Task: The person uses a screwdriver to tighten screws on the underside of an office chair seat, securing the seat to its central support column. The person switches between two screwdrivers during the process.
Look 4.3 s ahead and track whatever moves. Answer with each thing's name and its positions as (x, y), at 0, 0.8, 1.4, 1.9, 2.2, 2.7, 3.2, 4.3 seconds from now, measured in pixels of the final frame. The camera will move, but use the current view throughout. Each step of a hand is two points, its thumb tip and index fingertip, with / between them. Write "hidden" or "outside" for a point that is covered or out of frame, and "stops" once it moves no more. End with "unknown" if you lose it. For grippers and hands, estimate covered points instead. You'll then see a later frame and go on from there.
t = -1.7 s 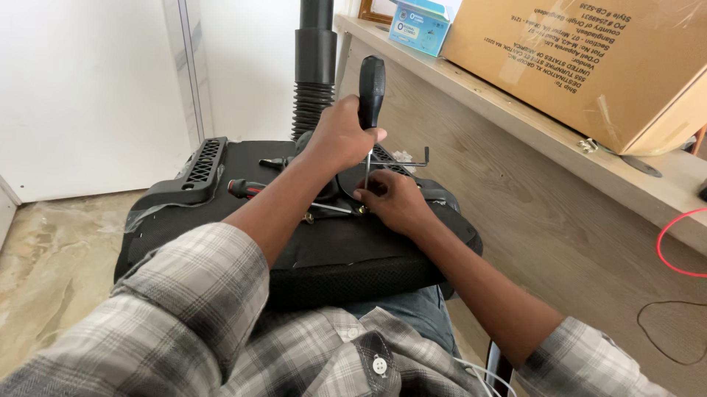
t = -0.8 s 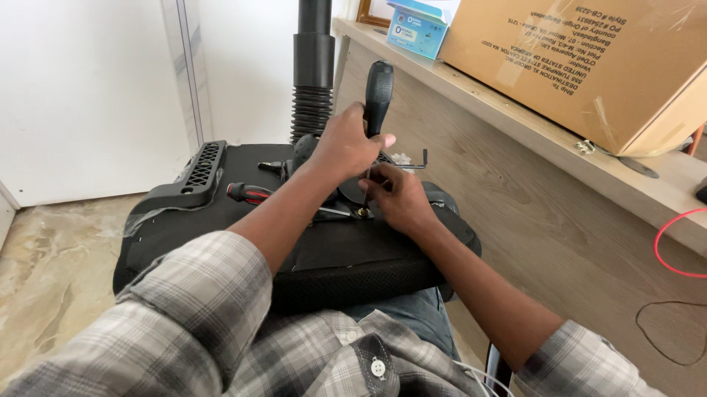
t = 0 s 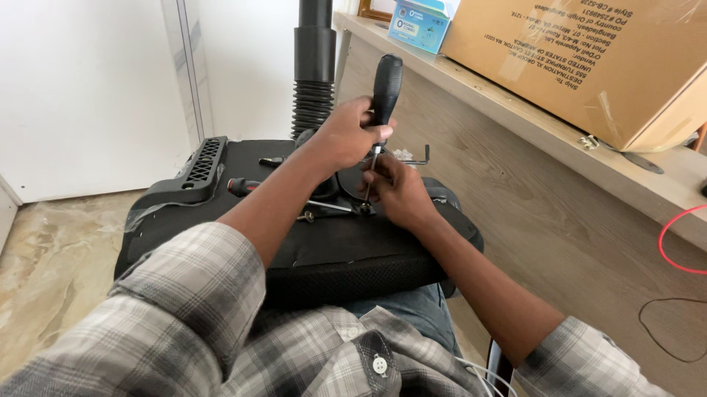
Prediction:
left hand: (394, 130)/(390, 113) (392, 135)/(370, 119) (392, 133)/(368, 123) (395, 141)/(372, 128) (393, 136)/(376, 131) (396, 117)/(389, 99) (386, 121)/(384, 105) (385, 121)/(376, 98)

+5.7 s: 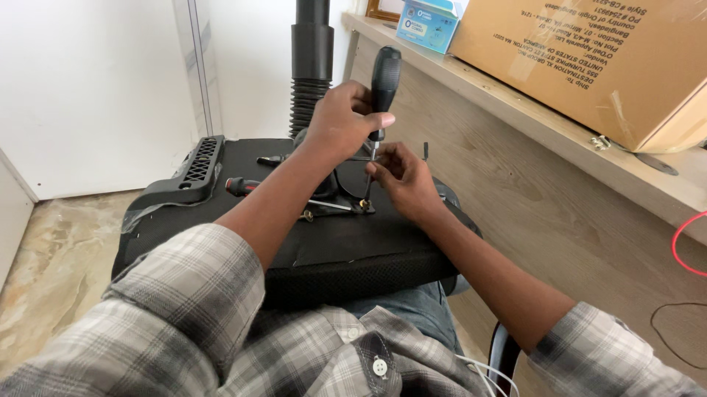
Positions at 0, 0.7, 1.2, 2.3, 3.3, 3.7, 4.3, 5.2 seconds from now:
left hand: (392, 117)/(375, 104) (389, 128)/(369, 115) (387, 128)/(379, 116) (392, 126)/(382, 117) (388, 128)/(377, 118) (386, 131)/(384, 112) (383, 123)/(375, 118) (383, 120)/(369, 104)
right hand: (369, 167)/(373, 158) (367, 173)/(366, 171) (363, 181)/(360, 180) (367, 172)/(362, 171) (357, 193)/(364, 189) (365, 173)/(361, 169) (370, 168)/(365, 165) (374, 167)/(367, 163)

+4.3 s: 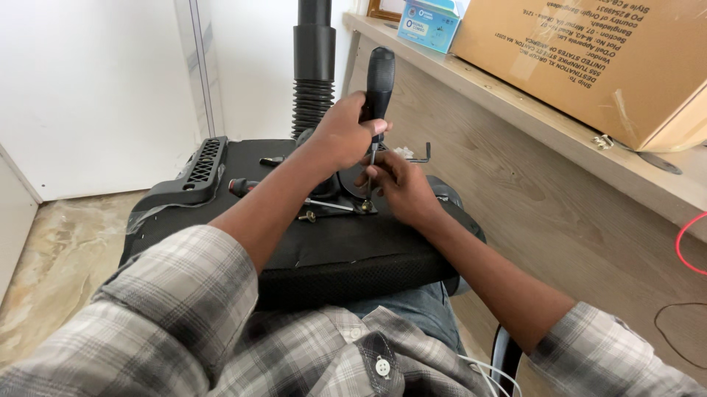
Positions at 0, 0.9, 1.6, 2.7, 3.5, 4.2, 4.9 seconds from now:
left hand: (384, 124)/(376, 118) (384, 120)/(370, 105) (391, 124)/(374, 118) (383, 121)/(378, 107) (384, 120)/(366, 100) (390, 118)/(373, 101) (400, 120)/(377, 111)

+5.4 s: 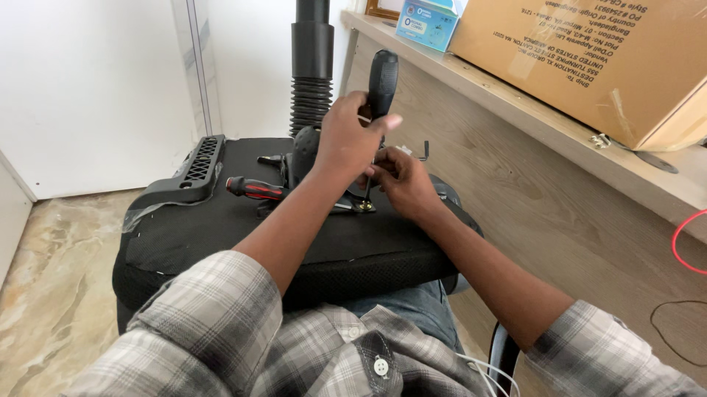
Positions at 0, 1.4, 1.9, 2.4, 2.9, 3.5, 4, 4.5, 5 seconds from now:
left hand: (393, 122)/(374, 112) (385, 123)/(371, 110) (387, 120)/(377, 110) (383, 121)/(378, 111) (384, 122)/(375, 113) (378, 120)/(365, 107) (391, 126)/(380, 117) (395, 128)/(372, 119) (383, 125)/(368, 112)
right hand: (368, 167)/(366, 166) (366, 165)/(365, 166) (369, 167)/(367, 169) (369, 168)/(369, 171) (369, 166)/(368, 171) (371, 171)/(364, 165) (367, 172)/(364, 170) (366, 176)/(362, 169) (361, 183)/(361, 187)

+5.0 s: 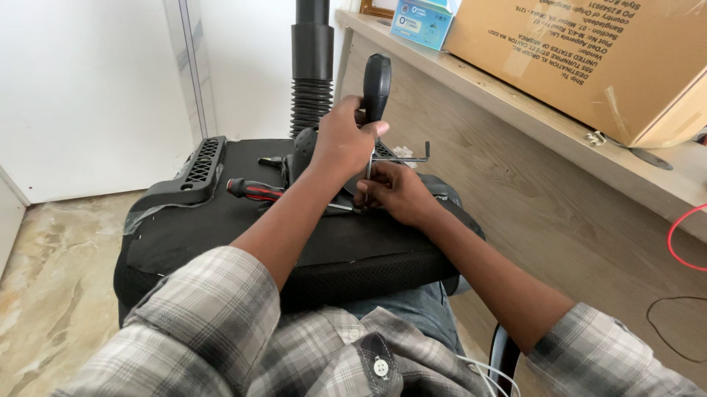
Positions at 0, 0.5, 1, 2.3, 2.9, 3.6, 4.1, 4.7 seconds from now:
left hand: (382, 125)/(366, 112) (379, 121)/(363, 111) (384, 119)/(379, 113) (393, 128)/(368, 121) (379, 117)/(369, 106) (384, 128)/(370, 117) (384, 127)/(368, 112) (440, 82)/(383, 78)
right hand: (360, 183)/(360, 187) (365, 177)/(359, 174) (366, 171)/(362, 170) (367, 174)/(360, 166) (369, 175)/(365, 171) (365, 174)/(362, 172) (362, 176)/(362, 174) (375, 168)/(370, 161)

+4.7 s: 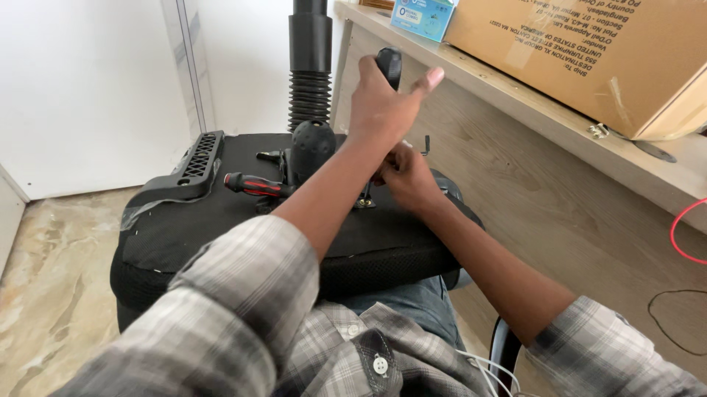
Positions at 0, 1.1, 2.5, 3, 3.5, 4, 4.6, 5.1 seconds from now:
black-handled screwdriver: (382, 110) (361, 117) (372, 118) (347, 124) (398, 125) (409, 118) (395, 119) (389, 122)
left hand: (440, 74)/(382, 70) (387, 71)/(377, 85) (400, 117)/(375, 127) (367, 154)/(367, 150) (393, 177)/(390, 174) (378, 202)/(373, 191) (378, 202)/(370, 193) (377, 201)/(369, 196)
right hand: (375, 162)/(370, 155) (362, 198)/(372, 184) (370, 196)/(367, 182) (367, 191)/(366, 184) (396, 99)/(409, 42) (410, 93)/(430, 44) (404, 84)/(403, 46) (396, 74)/(390, 48)

